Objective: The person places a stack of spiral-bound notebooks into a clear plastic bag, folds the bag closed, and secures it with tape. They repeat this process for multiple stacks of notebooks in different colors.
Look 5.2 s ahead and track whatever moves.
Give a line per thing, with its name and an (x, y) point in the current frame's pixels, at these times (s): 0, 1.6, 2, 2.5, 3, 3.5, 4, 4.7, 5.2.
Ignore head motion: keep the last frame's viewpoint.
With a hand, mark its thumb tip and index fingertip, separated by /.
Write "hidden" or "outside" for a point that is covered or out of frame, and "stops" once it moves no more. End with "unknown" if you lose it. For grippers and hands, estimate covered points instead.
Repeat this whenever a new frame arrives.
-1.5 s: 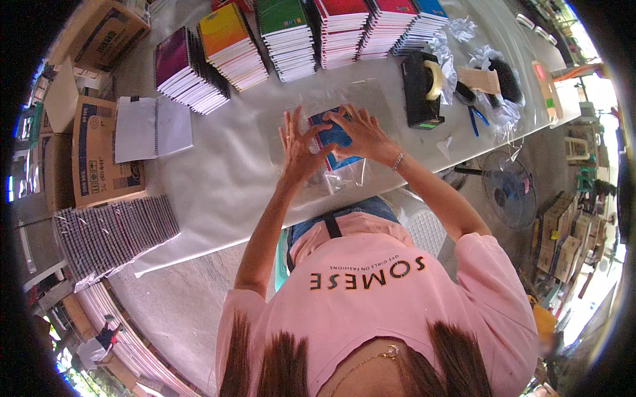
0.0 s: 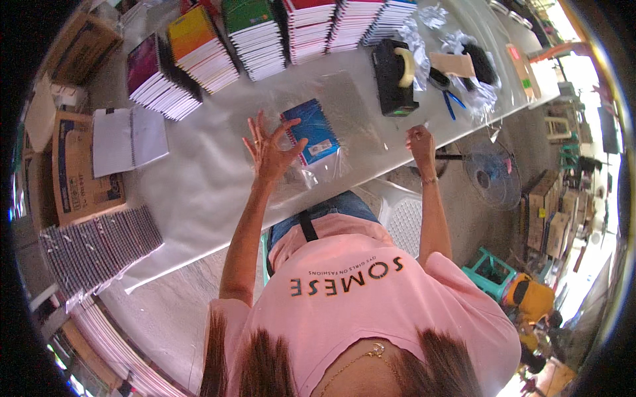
strip of clear tape: hidden hidden hidden hidden hidden hidden hidden (423, 126) (312, 141)
left hand: (307, 143)/(295, 120) (311, 159)/(278, 128) (313, 158)/(288, 142) (307, 154)/(302, 146) (301, 139)/(294, 125) (311, 154)/(313, 140) (311, 157)/(317, 154) (314, 160)/(318, 158) (313, 163)/(317, 157)
right hand: (404, 129)/(404, 127) (329, 147)/(321, 103) (332, 148)/(324, 118) (321, 142)/(310, 132) (316, 136)/(301, 117) (325, 152)/(311, 130) (412, 94)/(409, 98) (404, 128)/(403, 129) (320, 143)/(325, 150)

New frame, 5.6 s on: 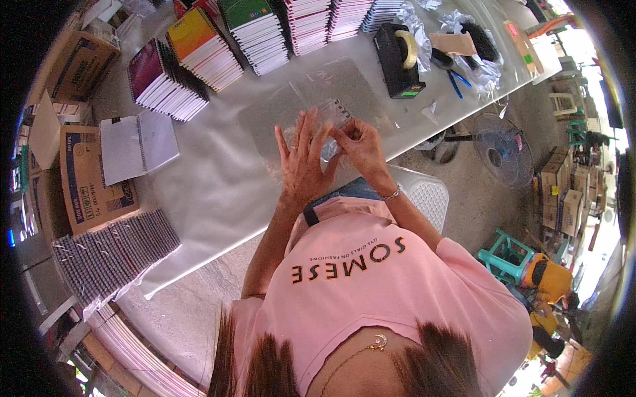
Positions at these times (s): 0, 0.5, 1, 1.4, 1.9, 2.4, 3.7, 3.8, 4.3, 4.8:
stack of spiral notebooks in clear plastic: (320, 127) (323, 125) (334, 103) (341, 122) (346, 122) (335, 125) stops
left hand: (334, 155)/(328, 123) (342, 145)/(330, 100) (320, 138)/(292, 101) (330, 145)/(338, 126) (315, 142)/(290, 122) (331, 146)/(319, 124) (328, 122)/(320, 112) (325, 113)/(313, 101) (324, 122)/(325, 112) (336, 137)/(336, 120)
right hand: (331, 131)/(338, 137) (334, 149)/(341, 151) (344, 125)/(344, 84) (363, 124)/(362, 111) (387, 101)/(385, 81) (357, 148)/(345, 113) (339, 116)/(329, 92) (337, 113)/(327, 88) (344, 126)/(334, 108) (350, 138)/(340, 118)

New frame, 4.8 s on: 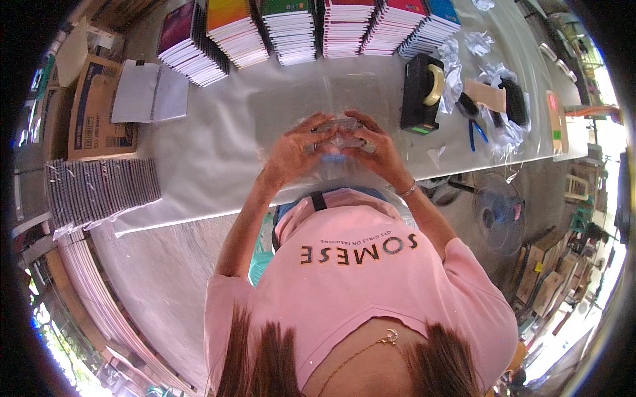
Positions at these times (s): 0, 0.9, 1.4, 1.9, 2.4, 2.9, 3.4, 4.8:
stack of spiral notebooks in clear plastic: (334, 137) (341, 139) (342, 137) (339, 136) (337, 137) (337, 137) (251, 152) (158, 185)
strip of clear tape: hidden hidden (434, 138) (356, 143) (349, 146) hidden hidden hidden
left hand: (331, 149)/(336, 132) (333, 151)/(340, 149) (336, 152)/(339, 152) (336, 154)/(335, 155) (334, 160)/(343, 141) (340, 158)/(345, 127) (261, 169)/(246, 134) (209, 151)/(191, 149)
right hand: (344, 155)/(341, 132) (435, 113)/(432, 118) (432, 139)/(428, 143) (356, 146)/(357, 153) (345, 145)/(352, 153) (348, 150)/(358, 157) (376, 135)/(392, 145) (352, 125)/(367, 129)

